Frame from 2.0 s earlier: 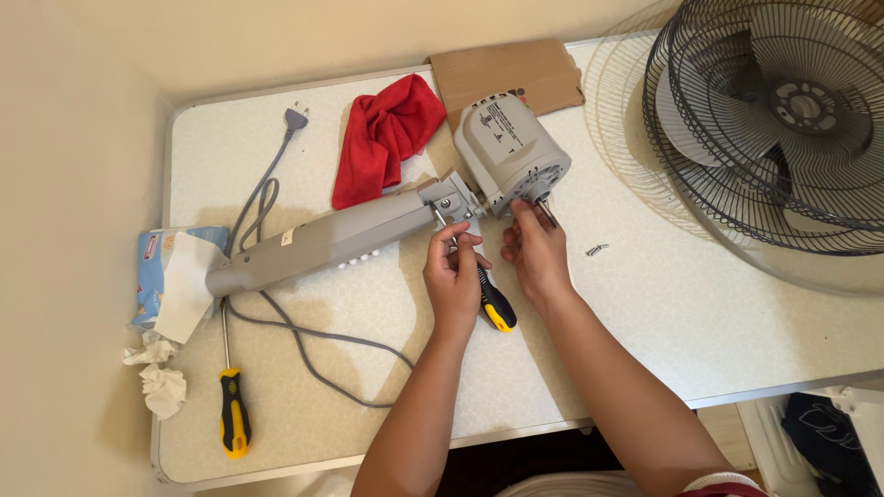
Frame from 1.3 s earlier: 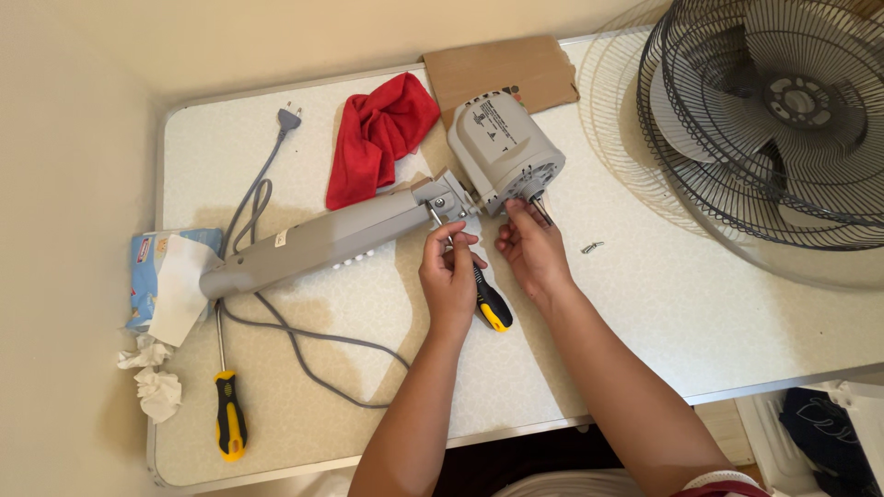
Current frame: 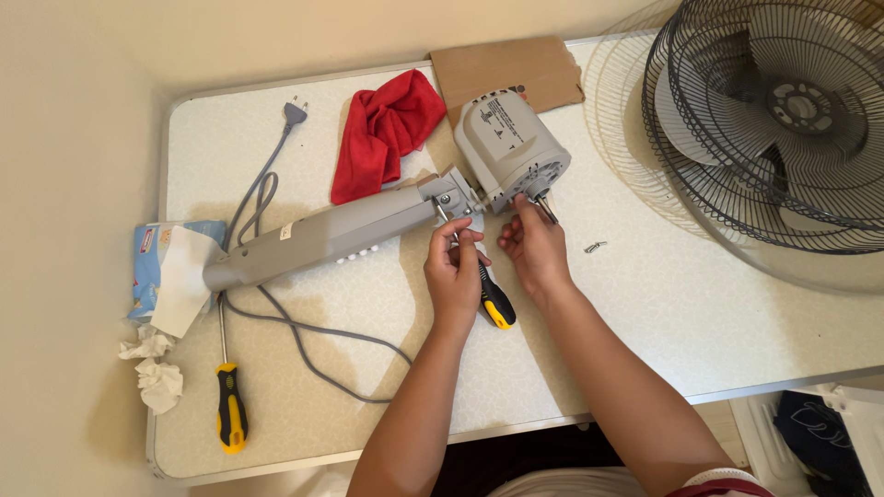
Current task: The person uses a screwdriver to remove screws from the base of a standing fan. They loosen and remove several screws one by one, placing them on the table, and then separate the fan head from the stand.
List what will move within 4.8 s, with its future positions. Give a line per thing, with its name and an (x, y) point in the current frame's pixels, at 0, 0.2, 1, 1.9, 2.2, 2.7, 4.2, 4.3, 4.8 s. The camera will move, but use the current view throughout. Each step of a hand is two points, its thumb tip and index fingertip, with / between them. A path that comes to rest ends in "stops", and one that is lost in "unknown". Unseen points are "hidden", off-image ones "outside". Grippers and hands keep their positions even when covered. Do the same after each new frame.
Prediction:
right hand: (522, 198)/(513, 206) (517, 202)/(514, 203) (517, 199)/(514, 203) (517, 198)/(513, 207) (518, 199)/(515, 204) (521, 208)/(515, 214) (594, 262)/(607, 232) (592, 260)/(599, 236) (594, 249)/(600, 229)

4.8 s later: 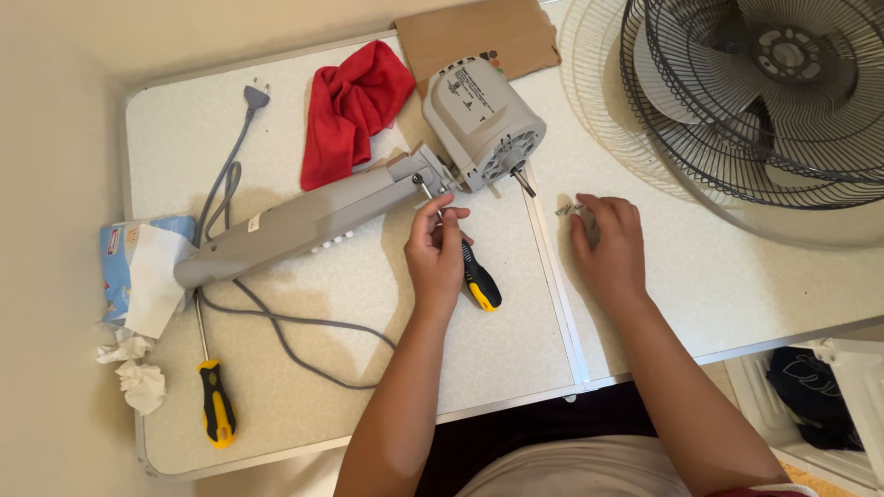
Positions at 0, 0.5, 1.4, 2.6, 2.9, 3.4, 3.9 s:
black and yellow screwdriver: (466, 253) (485, 260) (507, 251) (486, 256) (491, 258) stops
small metal screw: hidden (576, 239) (576, 239) (576, 239) (585, 230) (597, 218) (601, 228)
left hand: (453, 215)/(452, 200) (476, 233)/(479, 210) (412, 215)/(388, 198) (465, 222)/(465, 202) (471, 223)/(469, 206) (470, 224)/(471, 209) (475, 223)/(476, 211)
right hand: (574, 222)/(580, 201) (501, 294)/(512, 251) (506, 282)/(515, 243) (553, 286)/(563, 255) (578, 255)/(574, 243) (597, 225)/(595, 211) (609, 231)/(605, 214)

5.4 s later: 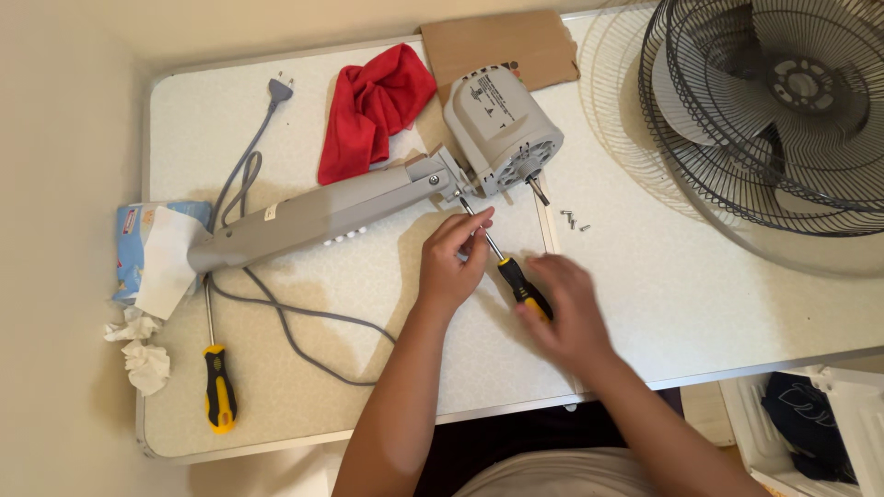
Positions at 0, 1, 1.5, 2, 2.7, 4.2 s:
left hand: (481, 230)/(491, 211) (426, 217)/(397, 168) (420, 212)/(401, 172) stops
right hand: (521, 304)/(534, 261) (520, 300)/(527, 260) (517, 302)/(522, 258) (510, 297)/(516, 256) (513, 297)/(517, 256) (527, 273)/(505, 285)

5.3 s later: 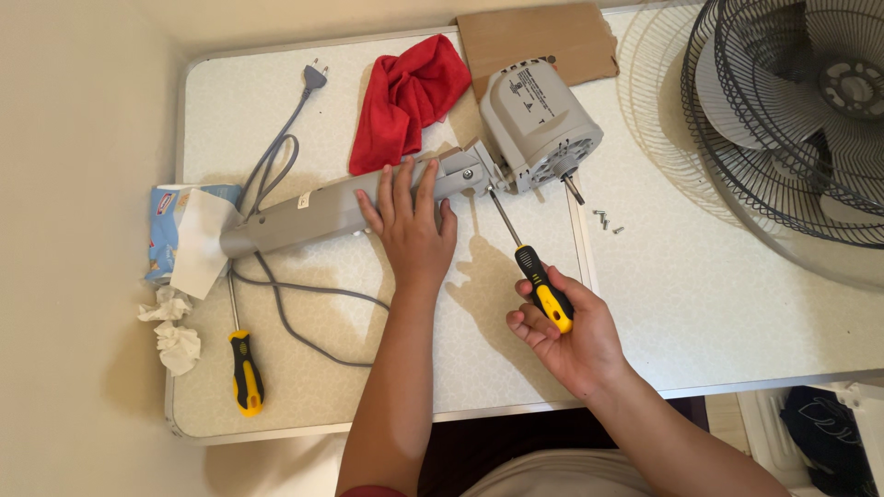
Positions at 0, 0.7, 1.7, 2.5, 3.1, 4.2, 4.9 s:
black and yellow screwdriver: (525, 255) (527, 254) (522, 249) (521, 249) (517, 241) (502, 238) (514, 232)
right hand: (555, 269)/(536, 280) (557, 267)/(537, 280) (549, 260)/(526, 257) (520, 302)/(552, 256) (508, 284)/(535, 258) (474, 268)/(499, 272) (495, 267)/(537, 245)

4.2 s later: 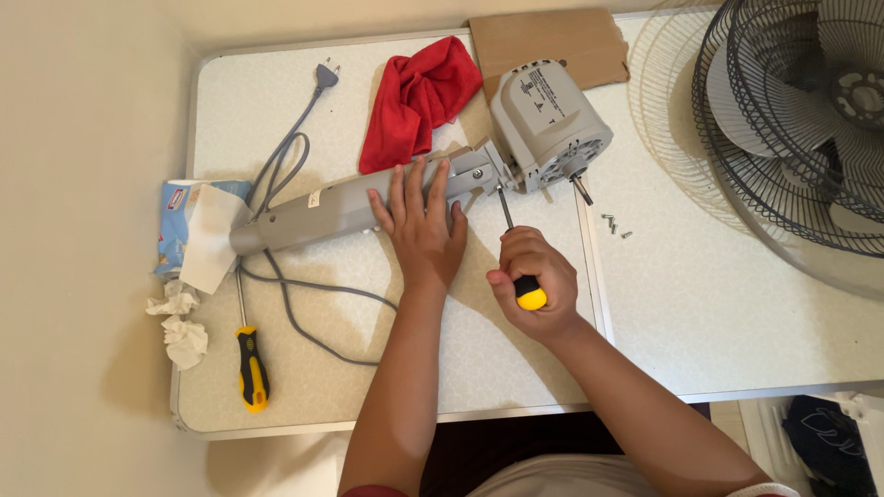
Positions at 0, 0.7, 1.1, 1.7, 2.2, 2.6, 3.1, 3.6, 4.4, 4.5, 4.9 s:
right hand: (486, 270)/(511, 275) (507, 270)/(550, 249) (505, 277)/(554, 260) (508, 280)/(540, 248) (521, 278)/(539, 250) (532, 277)/(537, 262) (532, 281)/(540, 259) (530, 284)/(539, 264) (526, 285)/(541, 259) (533, 285)/(536, 258) (525, 284)/(536, 261)

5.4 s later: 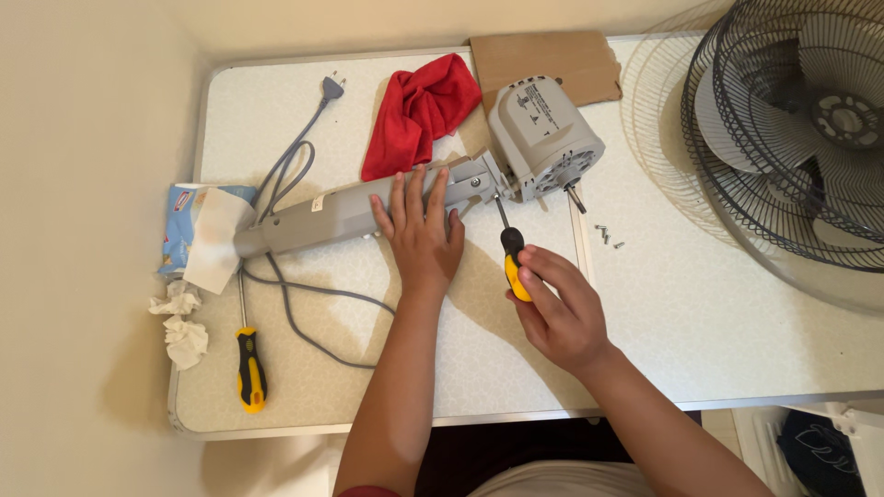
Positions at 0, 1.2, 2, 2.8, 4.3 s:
left hand: (452, 214)/(443, 171) (451, 214)/(441, 171) (515, 272)/(519, 228) (517, 256)/(529, 232) (514, 251)/(525, 225)
right hand: (509, 290)/(518, 267) (506, 305)/(511, 290) (514, 298)/(515, 283) (521, 299)/(540, 275) (519, 302)/(539, 276)

